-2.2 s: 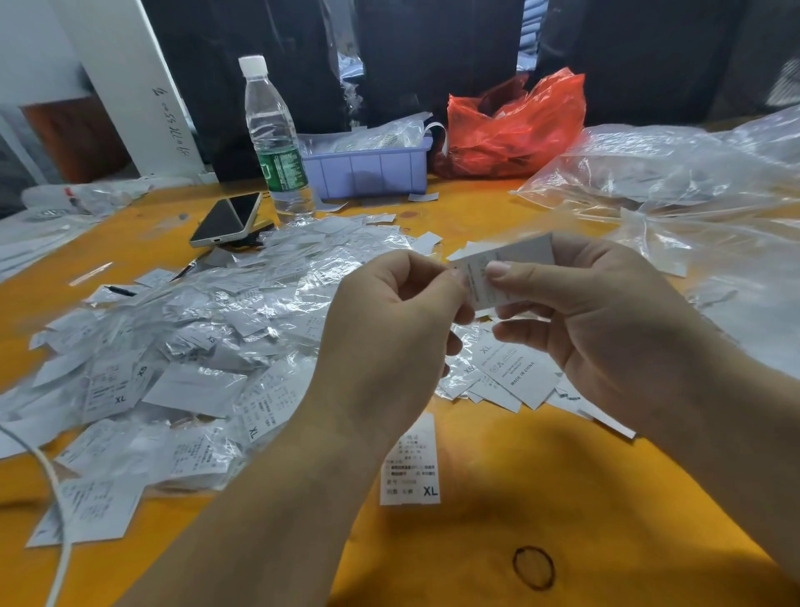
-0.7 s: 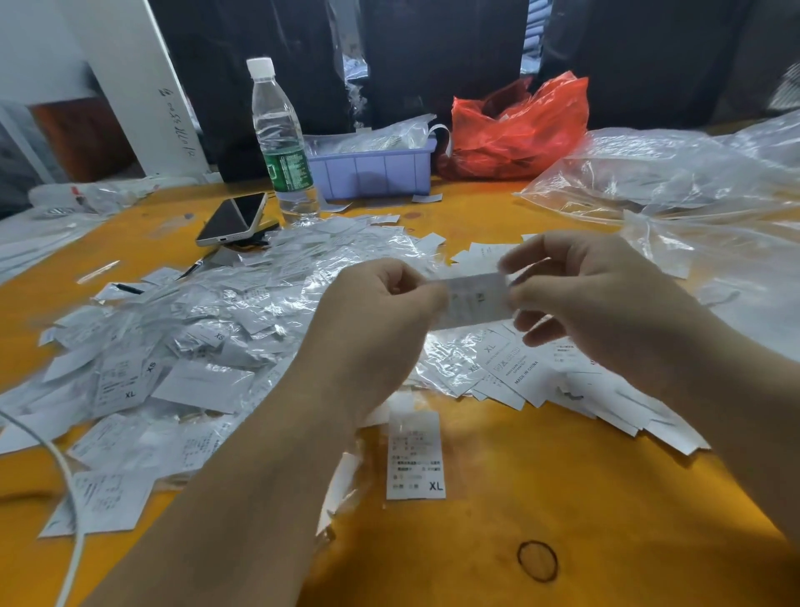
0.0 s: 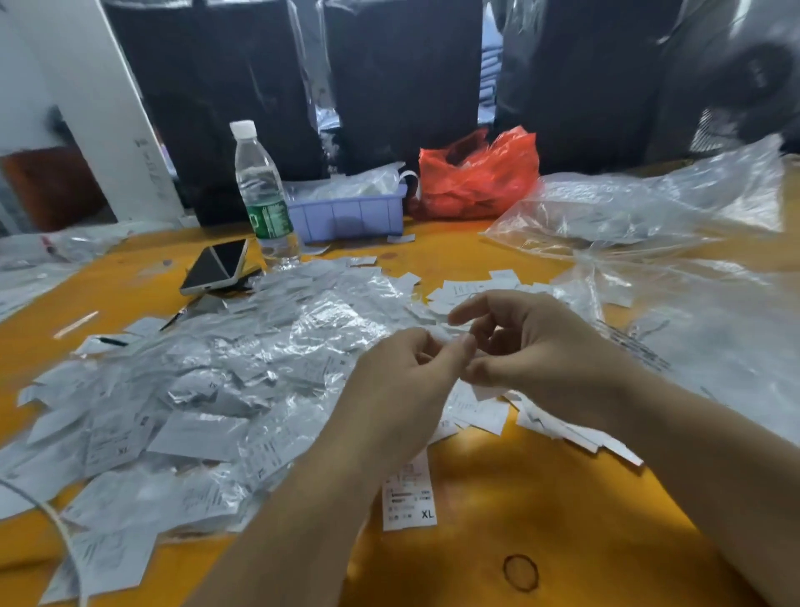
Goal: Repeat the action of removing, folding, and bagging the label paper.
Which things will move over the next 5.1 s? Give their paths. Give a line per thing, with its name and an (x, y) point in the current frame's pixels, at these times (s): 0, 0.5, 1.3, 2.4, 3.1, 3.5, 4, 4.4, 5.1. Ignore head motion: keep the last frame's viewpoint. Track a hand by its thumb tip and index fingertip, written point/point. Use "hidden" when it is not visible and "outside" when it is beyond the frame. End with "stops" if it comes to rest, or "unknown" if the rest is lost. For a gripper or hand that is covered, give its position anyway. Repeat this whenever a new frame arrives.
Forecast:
white XL paper label: (472, 373) (540, 392) (620, 408) (537, 384) (496, 334) (403, 338) (417, 357) (452, 384) (430, 374)
small clear plastic sleeve: hidden hidden hidden hidden (610, 260) (454, 300) (456, 312) (474, 305) (471, 303)
large clear bag with printed warning: (700, 338) outside outside (798, 377) (634, 324) stops
left hand: (474, 330)/(467, 366) (548, 362)/(558, 386) (620, 371)/(630, 419) (535, 345)/(532, 392) (486, 303)/(494, 341) (403, 311)/(421, 329) (420, 326)/(435, 342) (464, 350)/(481, 349) (437, 344)/(448, 336)
right hand: (460, 371)/(446, 328) (669, 372)/(613, 356) (748, 452)/(722, 431) (628, 312)/(645, 348) (627, 231)/(619, 251) (437, 278)/(461, 300) (453, 328)/(442, 293) (458, 305)/(462, 288) (467, 329)/(451, 282)

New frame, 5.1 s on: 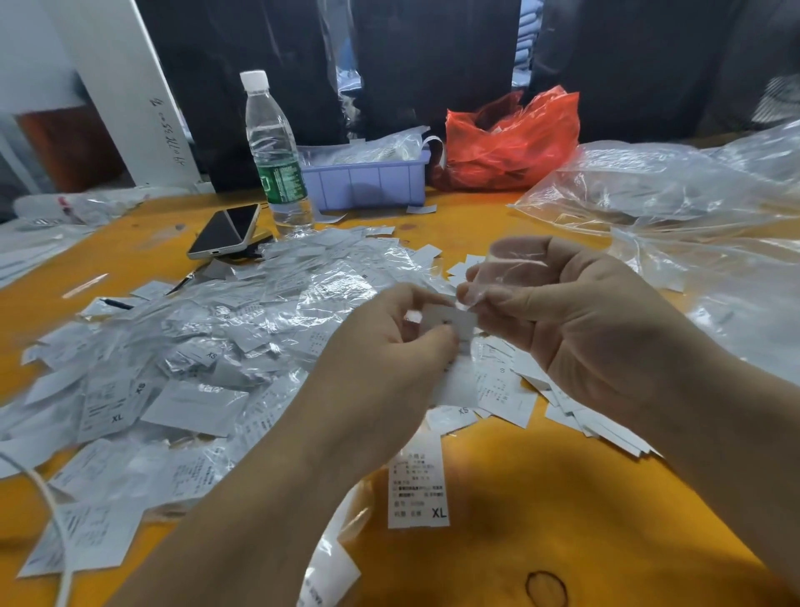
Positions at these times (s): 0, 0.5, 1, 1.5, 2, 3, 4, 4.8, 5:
white XL paper label: (450, 355) (448, 381) (424, 371) (448, 360) (452, 350) (450, 337) (446, 346) (450, 303) (458, 304)
small clear plastic sleeve: (502, 275) (484, 302) (467, 292) (499, 263) (489, 253) (491, 260) (492, 260) (510, 262) (503, 275)
left hand: (460, 322)/(473, 313) (477, 291)/(466, 348) (467, 310)/(450, 344) (476, 335)/(450, 276) (480, 350)/(469, 336) (456, 319)/(463, 355) (453, 326)/(471, 359) (431, 312)/(443, 329) (439, 316)/(447, 329)
right hand: (498, 305)/(479, 251) (455, 358)/(447, 257) (468, 341)/(444, 322) (483, 302)/(475, 297) (486, 296)/(478, 277) (469, 308)/(471, 279) (470, 307)/(468, 282) (481, 300)/(483, 283) (473, 306)/(474, 299)

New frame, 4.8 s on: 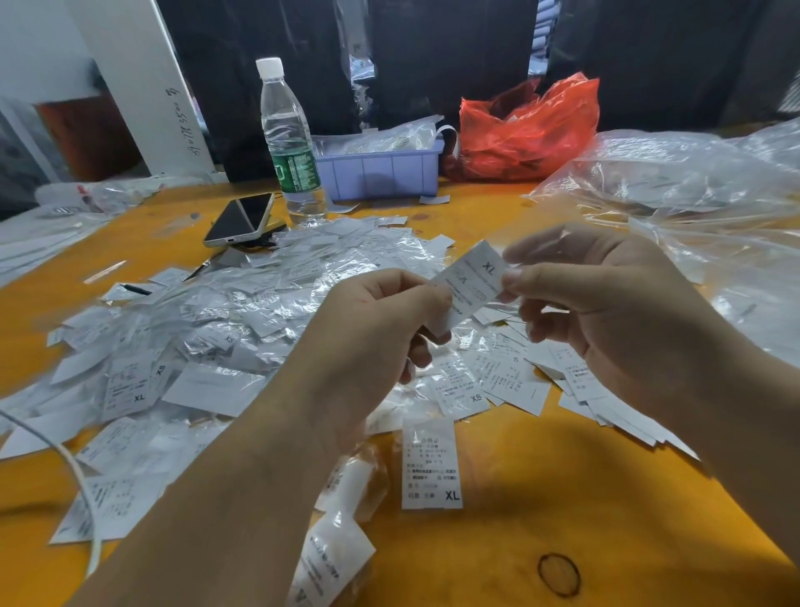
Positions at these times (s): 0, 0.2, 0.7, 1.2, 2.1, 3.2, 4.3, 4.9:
white XL paper label: (465, 289) (474, 290) (500, 269) (511, 281) (420, 342) hidden hidden hidden
small clear plastic sleeve: (528, 248) (520, 261) (508, 265) (511, 276) (420, 342) hidden hidden hidden
white S paper label: hidden hidden hidden hidden hidden (491, 331) (557, 377) (444, 318)
large clear bag with printed warning: (738, 290) (738, 290) (738, 290) (738, 290) (738, 290) (738, 290) outside (756, 293)
left hand: (446, 298)/(458, 315) (454, 302)/(462, 315) (439, 288)/(452, 293) (463, 276)/(456, 297) (398, 315)/(392, 294) (492, 314)/(508, 321) (564, 372)/(561, 383) (445, 311)/(480, 278)
right hand: (497, 287)/(499, 270) (489, 293)/(490, 285) (488, 279)/(498, 289) (474, 304)/(471, 311) (495, 385)/(495, 365) (540, 321)/(526, 308) (736, 372)/(712, 360) (522, 287)/(516, 232)

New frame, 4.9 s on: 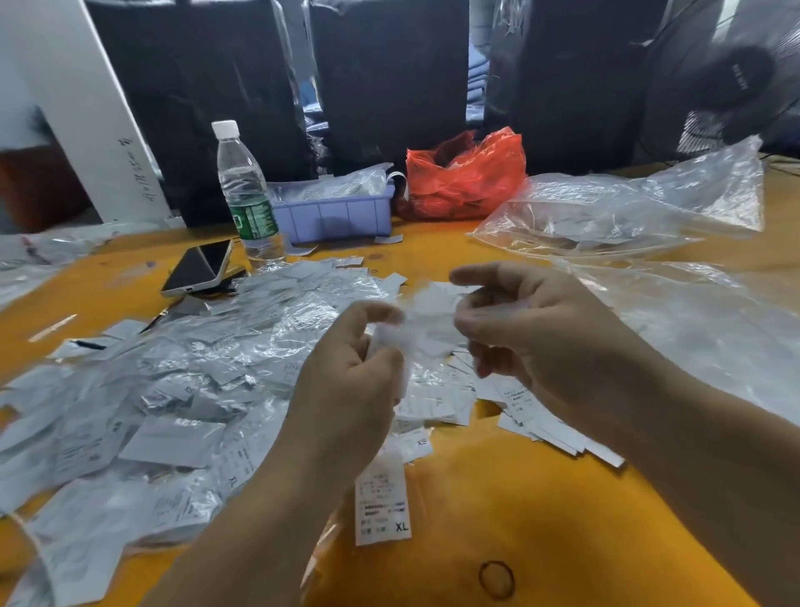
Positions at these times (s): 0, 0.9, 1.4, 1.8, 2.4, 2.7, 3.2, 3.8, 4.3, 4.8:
white S paper label: (390, 357) hidden hidden (379, 353) (357, 340) hidden hidden hidden hidden (418, 349)
small clear plastic sleeve: (435, 319) (429, 320) (454, 309) (429, 339) (434, 331) (434, 337) (434, 331) (421, 333) (441, 304) (453, 285)
left hand: (391, 351)/(418, 320) (427, 347)/(435, 368) (402, 346)/(423, 355) (414, 340)/(418, 336) (390, 331)/(388, 313) (392, 341)/(403, 365) (394, 329)/(396, 351) (407, 331)/(402, 358) (383, 341)/(406, 321) (414, 367)/(437, 368)
right hand: (453, 327)/(445, 280) (418, 328)/(415, 334) (428, 313)/(436, 334) (414, 360)/(432, 360) (410, 352)/(412, 354) (415, 345)/(408, 353) (461, 336)/(442, 311) (414, 328)/(438, 361) (442, 317)/(430, 325) (443, 297)/(433, 318)

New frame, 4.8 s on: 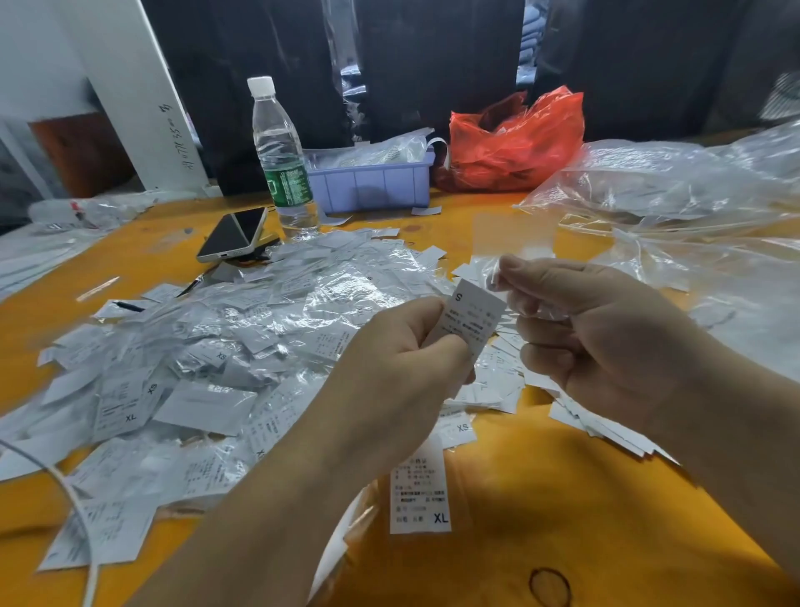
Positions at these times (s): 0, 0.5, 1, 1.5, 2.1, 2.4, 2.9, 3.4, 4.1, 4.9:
white S paper label: (466, 325) (476, 355) (467, 350) (452, 335) (456, 340) (455, 339) (451, 342) (453, 341) (461, 356) (456, 332)
small clear plastic sleeve: (512, 253) (502, 278) (488, 284) (483, 284) (486, 286) (491, 285) (472, 300) (483, 286) (493, 291) (493, 289)
left hand: (462, 345)/(486, 348) (474, 337)/(466, 366) (474, 321)/(474, 353) (448, 306)/(466, 349) (463, 309)/(476, 338) (461, 308)/(469, 339) (458, 307)/(442, 356) (455, 316)/(461, 351) (471, 338)/(481, 372) (460, 319)/(473, 334)
right hand: (500, 266)/(486, 291) (490, 283)/(475, 301) (476, 312)/(479, 316) (476, 306)/(490, 324) (475, 312)/(489, 327) (474, 321)/(470, 325) (477, 334)/(464, 328) (475, 341)/(488, 341) (473, 323)/(505, 355) (471, 300)/(466, 362)

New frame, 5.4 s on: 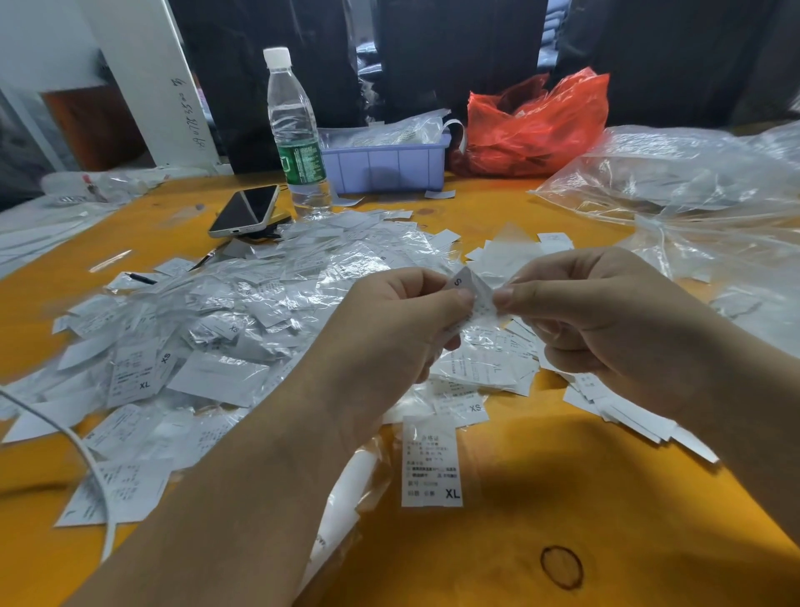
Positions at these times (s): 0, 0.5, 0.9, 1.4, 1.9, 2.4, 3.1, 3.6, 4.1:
white S paper label: (468, 304) (471, 285) (476, 296) (488, 300) (504, 273) (506, 271) (494, 277) (513, 266) (514, 265)
small clear plastic sleeve: (504, 269) (523, 251) (512, 265) (507, 282) (520, 264) (530, 264) (517, 266) (527, 254) (528, 254)
left hand: (468, 298)/(477, 309) (457, 302)/(462, 299) (474, 303)/(478, 284) (489, 301)/(482, 276) (455, 292)/(465, 295) (460, 295)/(467, 295) (455, 296)/(470, 297) (475, 298)/(485, 303) (481, 293)/(485, 291)
right hand: (496, 312)/(504, 327) (504, 287)/(514, 310) (489, 294)/(557, 326) (498, 297)/(494, 321) (504, 274)/(483, 280) (520, 260)/(523, 273) (515, 276)/(514, 236) (518, 259)/(498, 263) (503, 277)/(485, 281)

